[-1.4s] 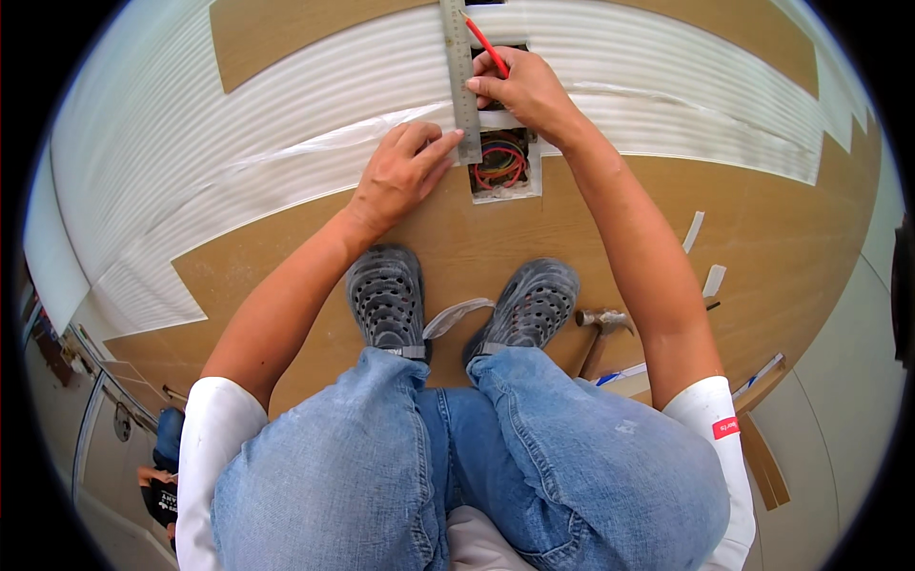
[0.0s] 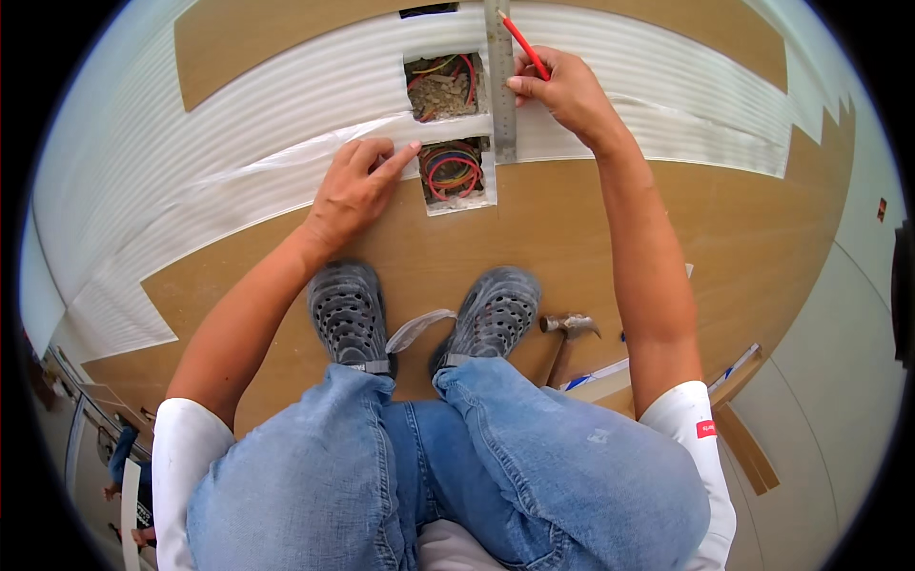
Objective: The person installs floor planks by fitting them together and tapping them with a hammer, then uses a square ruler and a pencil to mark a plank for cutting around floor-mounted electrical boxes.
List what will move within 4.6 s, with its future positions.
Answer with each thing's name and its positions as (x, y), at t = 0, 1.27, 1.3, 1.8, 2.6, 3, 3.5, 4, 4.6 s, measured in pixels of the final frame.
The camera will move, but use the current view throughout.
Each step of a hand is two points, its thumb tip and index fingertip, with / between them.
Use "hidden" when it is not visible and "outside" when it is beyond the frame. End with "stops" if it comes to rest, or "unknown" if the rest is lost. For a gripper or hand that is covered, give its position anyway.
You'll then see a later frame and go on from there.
steel L-shaped square ruler: (502, 69) (500, 50) (505, 51) (354, 163) (383, 108) (380, 103) (371, 97) (378, 99) (379, 102)
red pencil: (526, 49) (524, 56) (530, 58) (461, 135) outside (404, 11) (393, 12) (394, 12) (397, 1)
left hand: (392, 171)/(422, 146) (389, 177)/(422, 146) (393, 176)/(424, 146) (423, 160)/(442, 97) (389, 122)/(365, 87) (388, 121)/(364, 87) (388, 93)/(340, 50) (396, 89)/(344, 54) (397, 88)/(343, 52)
right hand: (511, 81)/(515, 78) (514, 85)/(521, 86) (519, 86)/(526, 86) (475, 131)/(460, 122) outside (410, 11)/(373, 1) (397, 9)/(370, 1) stops

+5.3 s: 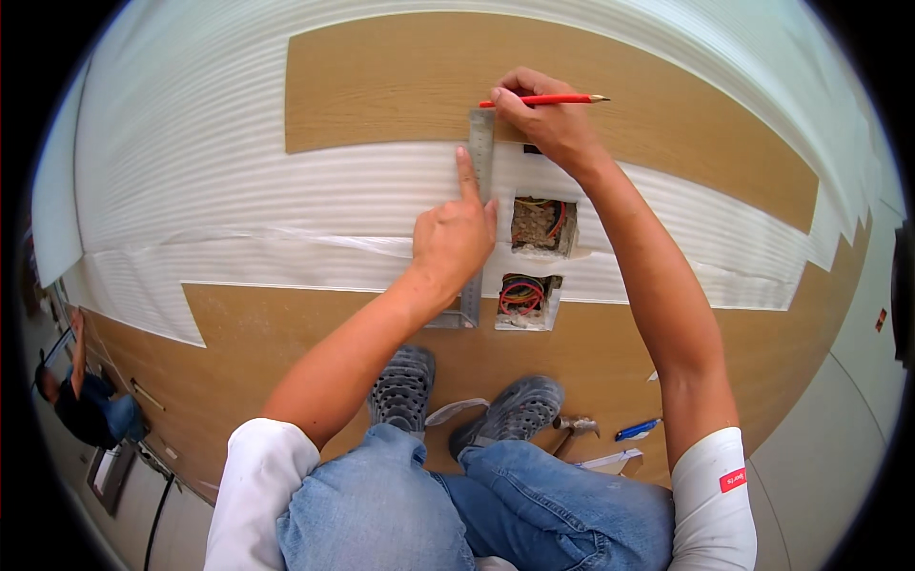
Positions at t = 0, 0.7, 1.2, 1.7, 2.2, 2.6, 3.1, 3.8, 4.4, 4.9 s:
steel L-shaped square ruler: (479, 211) (479, 212) (478, 213) (476, 211) (473, 211) (520, 215) stops
red pencil: (545, 100) (570, 116) (545, 107) (541, 107) (544, 98) (615, 127) (611, 132) (611, 132) (599, 119) (594, 114)
left hand: (492, 205)/(453, 153) (493, 206)/(454, 154) (491, 206)/(451, 155) (491, 207)/(451, 155) (489, 204)/(450, 151) (533, 209)/(501, 153) stops
right hand: (495, 89)/(501, 100) (566, 101)/(546, 74) (505, 103)/(497, 102) (506, 107)/(505, 105) (508, 106)/(510, 106) (585, 110)/(579, 108) (575, 116)/(572, 117) (575, 118)/(571, 116) (562, 111)/(559, 114) (555, 108)/(555, 112)

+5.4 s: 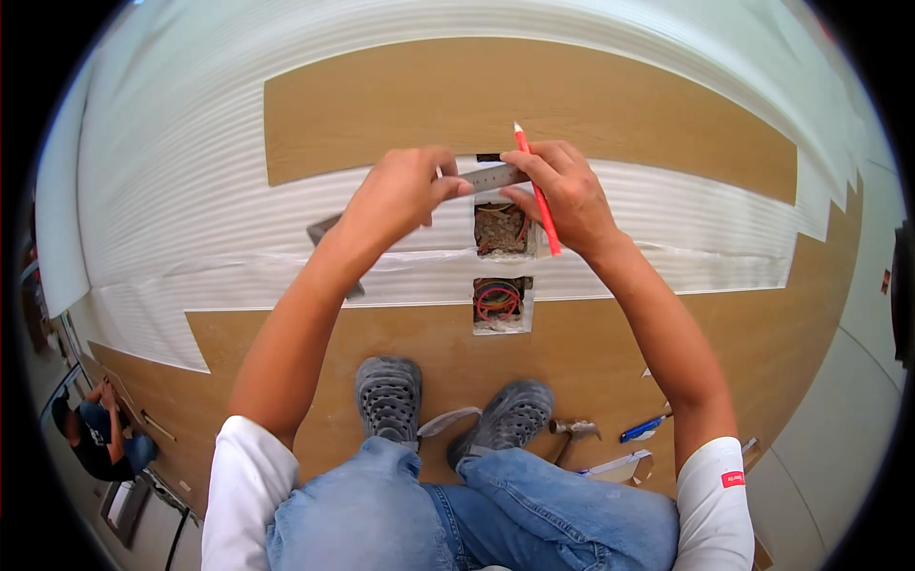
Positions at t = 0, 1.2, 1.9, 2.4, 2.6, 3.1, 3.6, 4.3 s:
steel L-shaped square ruler: (422, 194) (432, 143) (433, 144) (434, 144) (433, 145) (435, 144) (436, 144) (432, 166)
red pencil: (538, 190) (540, 145) (544, 144) (559, 144) (554, 122) (492, 117) (548, 117) (512, 149)
left hand: (469, 186)/(444, 198) (433, 182)/(440, 139) (435, 184)/(441, 140) (434, 188)/(453, 144) (434, 188)/(455, 143) (436, 186)/(453, 142) (436, 186)/(456, 143) (441, 186)/(449, 157)
right hand: (509, 189)/(509, 163) (517, 139)/(520, 131) (519, 133)/(523, 127) (523, 126)/(529, 124) (516, 111)/(515, 122) (450, 120)/(460, 125) (514, 118)/(522, 122) (484, 140)/(482, 142)

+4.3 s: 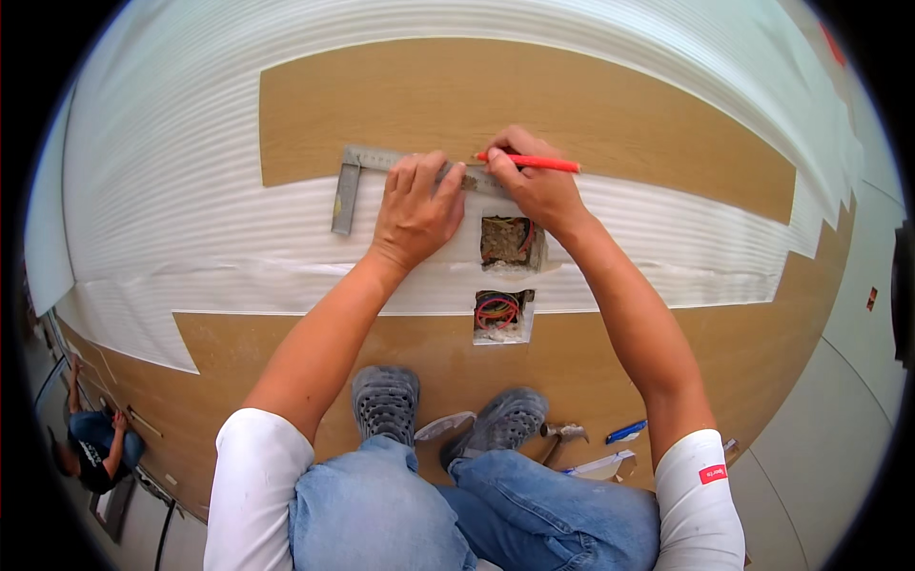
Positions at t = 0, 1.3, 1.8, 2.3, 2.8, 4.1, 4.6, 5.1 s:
steel L-shaped square ruler: (443, 173) (416, 191) (487, 315) (483, 339) stops
red pencil: (528, 161) (512, 362) (510, 377) (487, 379) (482, 376) stops
left hand: (451, 193)/(462, 165) (396, 200)/(382, 183) (490, 331)/(476, 327) (470, 272)/(477, 260) (470, 270)/(480, 251) (467, 273)/(478, 258) (476, 275)/(479, 256) (476, 277)/(478, 260)
right hand: (500, 150)/(498, 151) (489, 352)/(482, 336) (490, 362)/(512, 334) (468, 373)/(493, 353) (467, 370)/(498, 340) stops

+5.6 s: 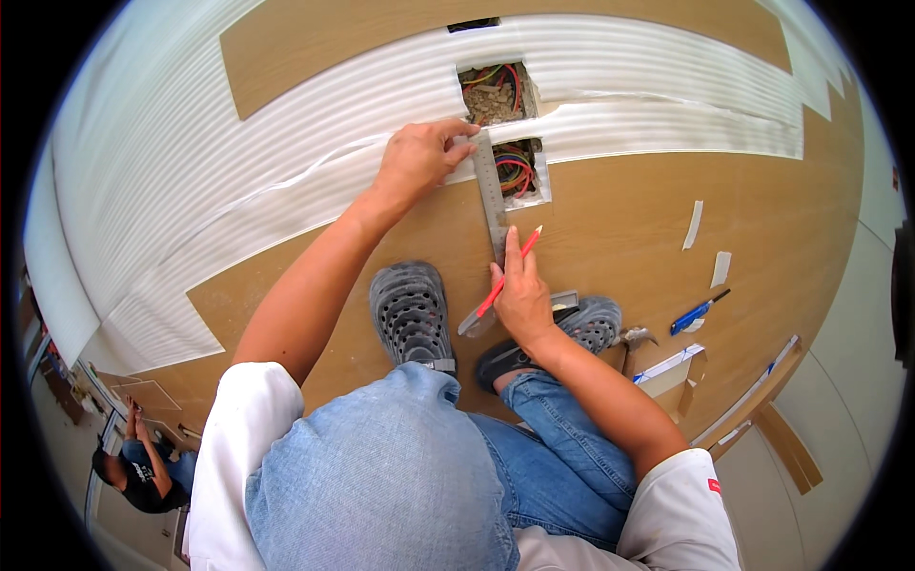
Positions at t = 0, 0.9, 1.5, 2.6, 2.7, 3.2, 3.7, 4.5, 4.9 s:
steel L-shaped square ruler: (495, 217) (494, 219) (491, 218) (543, 209) (542, 209) (541, 210) (541, 212) (535, 196) (446, 94)
red pencil: (509, 271) (507, 274) (506, 276) (555, 264) (554, 263) (552, 263) (548, 262) (550, 260) (469, 142)
left hand: (474, 148)/(473, 135) (474, 151)/(471, 135) (471, 150)/(470, 132) (526, 142)/(518, 121) (528, 141)/(520, 120) (528, 139)/(519, 119) (530, 137)/(519, 126) (516, 122)/(506, 98) (363, 30)/(375, 9)
right hand: (493, 269)/(515, 227) (492, 271)/(515, 227) (490, 273)/(512, 230) (540, 258)/(561, 221) (539, 257)/(561, 220) (538, 256)/(560, 217) (535, 255)/(559, 216) (533, 252)/(554, 213) (448, 139)/(468, 98)

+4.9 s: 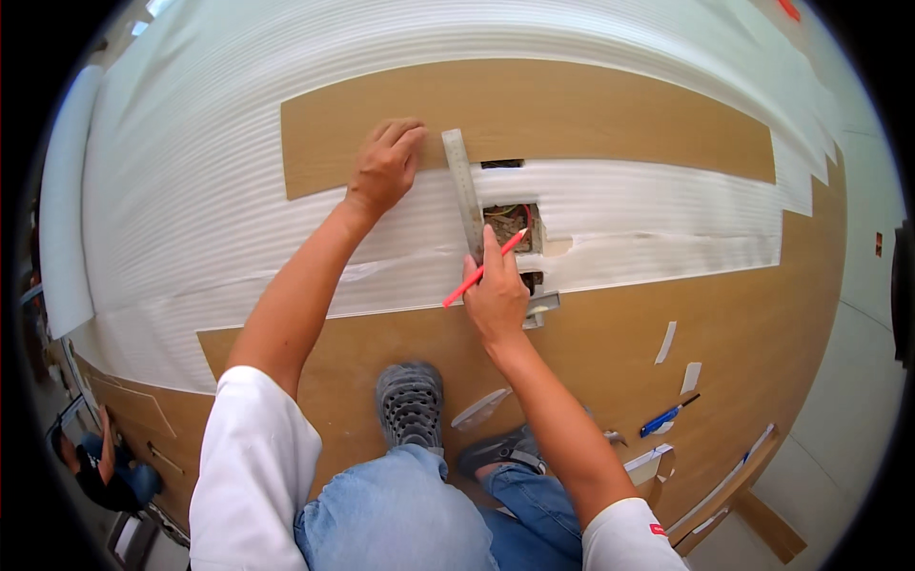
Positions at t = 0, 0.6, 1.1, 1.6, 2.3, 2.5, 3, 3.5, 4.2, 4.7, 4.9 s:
red pencil: (485, 267) (476, 260) (476, 263) (476, 264) (477, 266) (478, 266) (479, 265) (506, 126) (498, 109) (498, 110) (509, 125)
left hand: (412, 145)/(426, 127) (422, 159)/(446, 141) (422, 161)/(447, 143) stops

